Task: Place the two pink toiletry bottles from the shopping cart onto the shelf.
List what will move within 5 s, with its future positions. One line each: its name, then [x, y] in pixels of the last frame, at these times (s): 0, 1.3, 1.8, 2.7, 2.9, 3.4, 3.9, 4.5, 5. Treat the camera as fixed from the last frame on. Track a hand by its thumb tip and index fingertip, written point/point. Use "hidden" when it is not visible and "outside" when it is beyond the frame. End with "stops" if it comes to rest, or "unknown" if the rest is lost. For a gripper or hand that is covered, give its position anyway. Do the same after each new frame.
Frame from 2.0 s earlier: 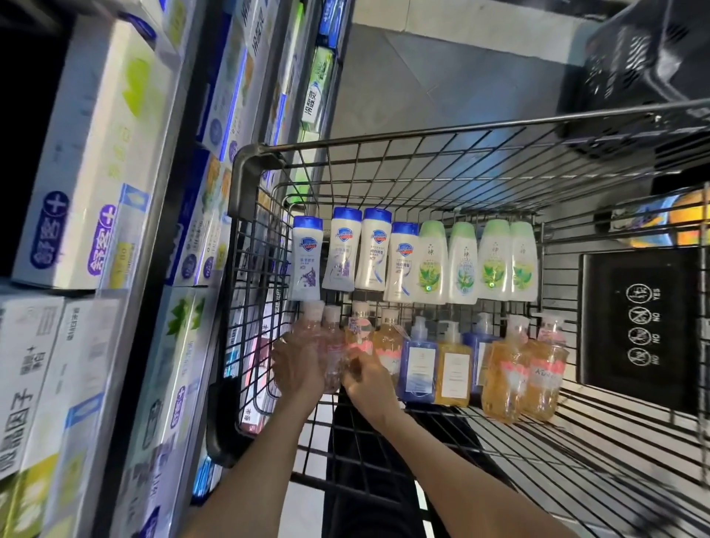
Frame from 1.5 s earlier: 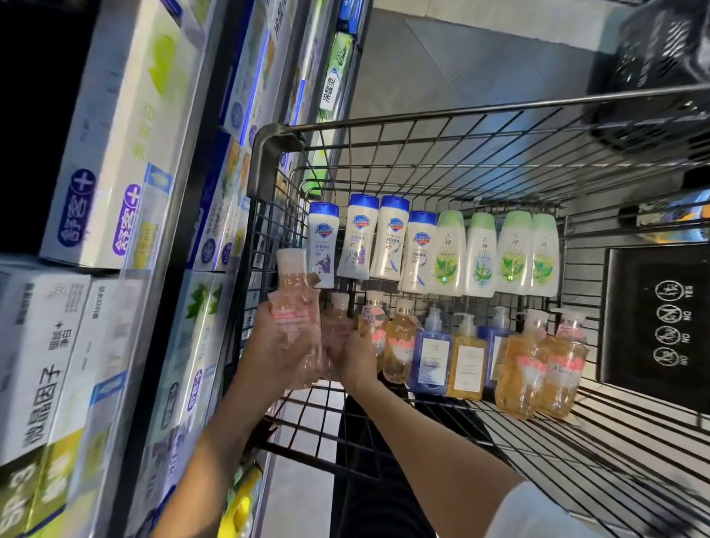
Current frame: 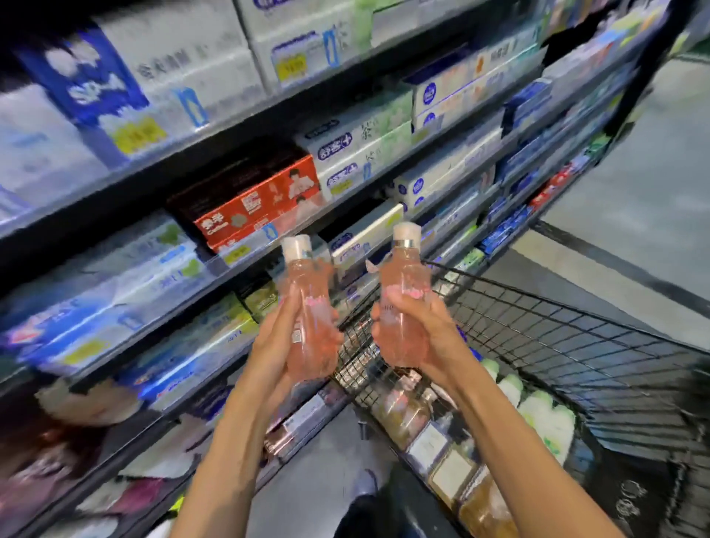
small pink bottle with white cap: [308, 314] hidden hidden outside outside hidden hidden hidden hidden

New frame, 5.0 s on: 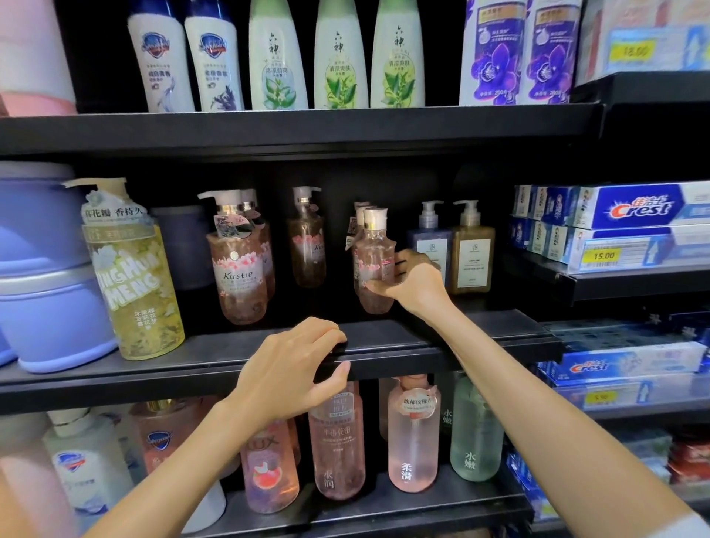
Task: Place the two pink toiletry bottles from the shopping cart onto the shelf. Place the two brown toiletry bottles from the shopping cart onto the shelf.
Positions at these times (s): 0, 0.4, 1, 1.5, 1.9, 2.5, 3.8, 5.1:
left hand: [346, 363]/[340, 347] [346, 362]/[340, 347] [348, 362]/[340, 348] [347, 363]/[339, 347] [346, 359]/[341, 336] outside outside outside
right hand: [367, 284]/[388, 262] [364, 277]/[382, 262] [360, 274]/[378, 261] [364, 276]/[377, 261] [421, 299]/[417, 281] outside unknown

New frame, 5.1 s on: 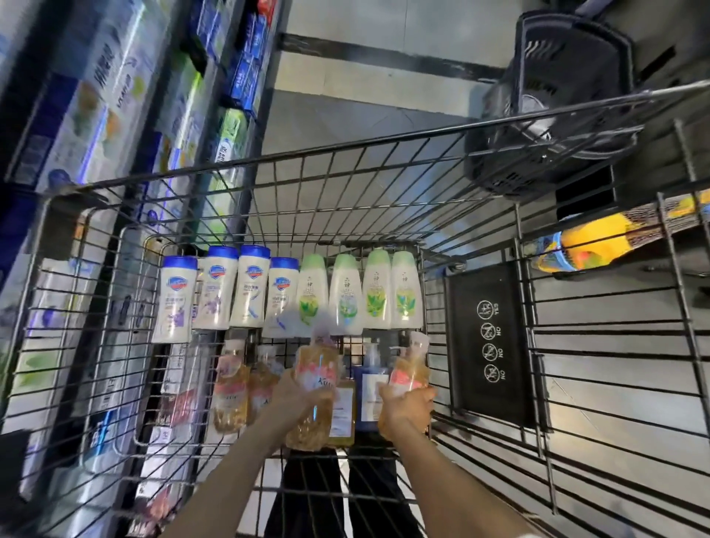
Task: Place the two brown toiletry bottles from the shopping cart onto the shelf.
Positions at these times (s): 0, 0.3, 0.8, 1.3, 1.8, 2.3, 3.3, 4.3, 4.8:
large amber pump bottle: [314, 388] [291, 375] outside hidden hidden hidden hidden hidden hidden
large amber pump bottle: [406, 386] [388, 367] [44, 439] hidden hidden hidden hidden hidden hidden
left hand: [338, 394]/[313, 382] [324, 374]/[311, 357] outside unknown
right hand: [377, 385]/[419, 394] [370, 367]/[379, 357] outside/[28, 345] unknown

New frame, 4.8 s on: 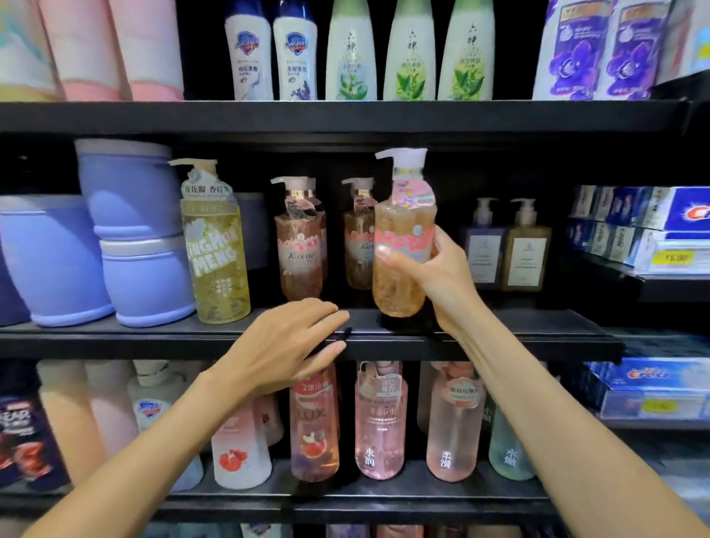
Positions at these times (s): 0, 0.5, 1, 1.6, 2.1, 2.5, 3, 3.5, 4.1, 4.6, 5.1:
large amber pump bottle: [403, 242] [375, 255] [368, 252] [363, 245] stops
left hand: [341, 339]/[339, 315] [339, 346]/[337, 330] [338, 346]/[330, 335] [338, 346]/[328, 335] [338, 345]/[329, 332] [366, 389]/[371, 368] outside outside outside outside outside
right hand: [376, 250]/[396, 228] [350, 270]/[371, 258] [355, 287]/[386, 267] [352, 276]/[381, 251] [353, 278]/[378, 255] [486, 392]/[480, 371] outside outside outside outside outside

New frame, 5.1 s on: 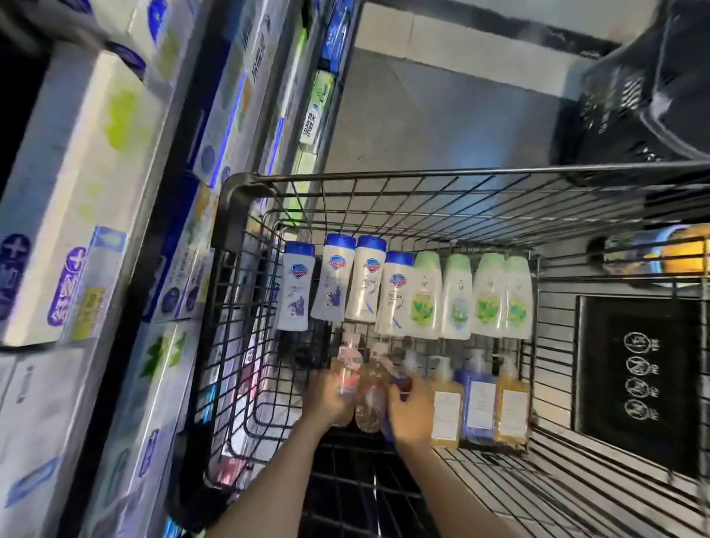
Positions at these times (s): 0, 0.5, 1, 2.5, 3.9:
small amber bottle with white cap: [345, 379] [303, 356] [303, 370] hidden hidden
small amber bottle with white cap: [373, 390] [372, 378] [354, 382] hidden hidden
left hand: [363, 393]/[347, 383] [322, 363]/[307, 348] [326, 383]/[320, 364] unknown
right hand: [394, 385]/[394, 380] [351, 391]/[381, 388] [341, 387]/[349, 387] unknown

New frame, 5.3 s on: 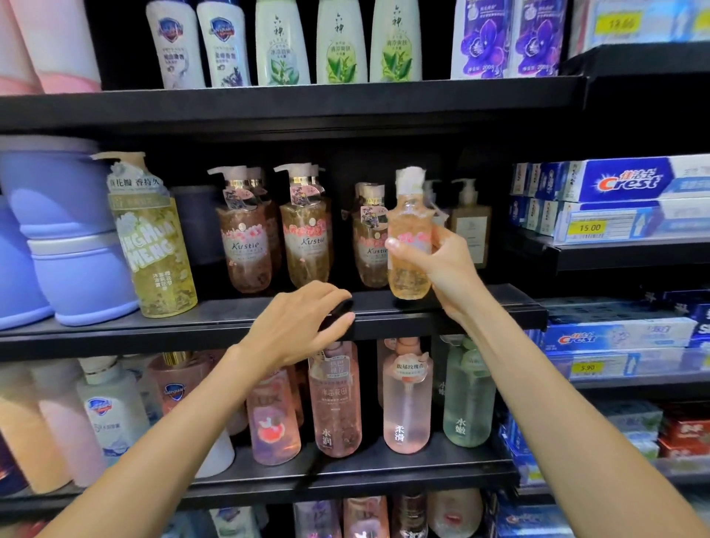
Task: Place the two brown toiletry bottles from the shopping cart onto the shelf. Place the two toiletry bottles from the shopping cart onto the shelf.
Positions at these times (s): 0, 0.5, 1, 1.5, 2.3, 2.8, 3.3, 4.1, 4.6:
small amber bottle with white cap: [409, 237] [401, 250] [386, 247] [383, 247] [382, 248] [383, 248] [388, 250] hidden hidden
left hand: [352, 311]/[346, 291] [350, 314]/[337, 308] [353, 318]/[337, 309] [353, 318]/[337, 309] [352, 322]/[338, 311] [353, 323]/[335, 310] [493, 504]/[492, 485] outside outside
right hand: [385, 243]/[394, 228] [381, 284]/[407, 249] [374, 286]/[393, 259] [375, 286]/[385, 258] [367, 285]/[395, 256] [372, 282]/[409, 247] outside unknown

